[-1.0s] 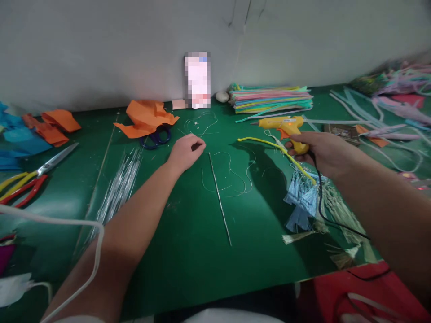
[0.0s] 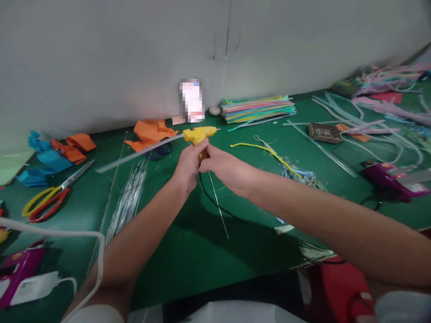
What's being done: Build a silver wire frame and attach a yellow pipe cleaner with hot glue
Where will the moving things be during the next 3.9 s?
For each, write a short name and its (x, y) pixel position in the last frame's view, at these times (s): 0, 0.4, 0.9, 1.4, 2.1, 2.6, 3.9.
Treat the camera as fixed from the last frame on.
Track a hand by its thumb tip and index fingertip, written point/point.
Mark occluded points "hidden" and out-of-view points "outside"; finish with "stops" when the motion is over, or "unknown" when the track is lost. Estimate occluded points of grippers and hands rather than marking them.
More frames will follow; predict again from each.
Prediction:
yellow hot glue gun: (199, 136) (180, 147) (176, 158) (187, 163) (185, 174) stops
straight twisted silver wire: (218, 203) (218, 203) (220, 205) (225, 232) stops
curved thin silver wire: (228, 174) (228, 175) (223, 162) (226, 180) (235, 190) (236, 190) (239, 187)
left hand: (209, 141)/(211, 146) (191, 155)/(191, 155) (186, 163)/(187, 163) (195, 168)/(197, 169) (194, 181)/(195, 180) stops
right hand: (201, 168)/(181, 145) (221, 161)/(223, 161) (217, 194)/(210, 187) (220, 211)/(214, 203) (214, 171)/(215, 174) (223, 172)/(222, 174) (255, 197)/(259, 203)

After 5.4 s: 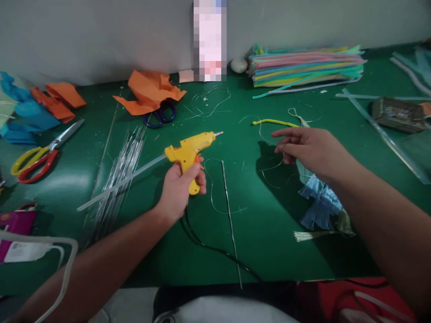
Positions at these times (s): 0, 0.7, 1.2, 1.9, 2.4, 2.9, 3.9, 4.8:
yellow hot glue gun: (188, 150) (188, 150) (187, 149) (184, 153) (190, 156) (186, 162) (187, 166) (185, 168)
curved thin silver wire: (269, 167) (251, 179) (252, 183) (239, 183) (243, 184) (263, 184) (247, 188) (247, 186)
left hand: (200, 163)/(200, 161) (200, 163)/(200, 161) (199, 162)/(199, 161) (198, 164)/(196, 167) (200, 165)/(200, 191) (199, 173)/(199, 182) (199, 177)/(197, 194) (198, 181)/(197, 184)
right hand: (276, 149)/(271, 139) (266, 193)/(264, 190) (247, 164)/(246, 160) (237, 157)/(233, 159) (238, 157)/(232, 160) stops

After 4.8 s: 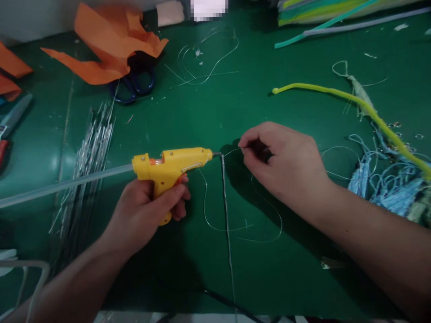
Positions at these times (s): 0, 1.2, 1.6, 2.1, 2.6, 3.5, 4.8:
left hand: (186, 186)/(186, 188) (185, 181)/(185, 193) (184, 183)/(182, 200) (183, 184)/(178, 208) (185, 186)/(178, 211) (183, 186)/(175, 209) (181, 187)/(177, 206)

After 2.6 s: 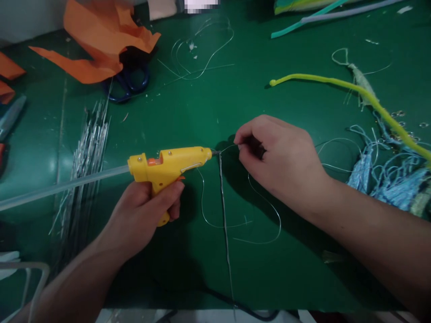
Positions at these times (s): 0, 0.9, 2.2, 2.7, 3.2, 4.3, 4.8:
yellow hot glue gun: (164, 166) (164, 166) (163, 166) (163, 166) (164, 166) (130, 149) (130, 149)
left hand: (182, 184)/(176, 210) (180, 184)/(173, 208) (178, 185)/(175, 204) (178, 183)/(177, 201) (179, 182)/(178, 195) (137, 170)/(138, 172) (200, 151)/(202, 142)

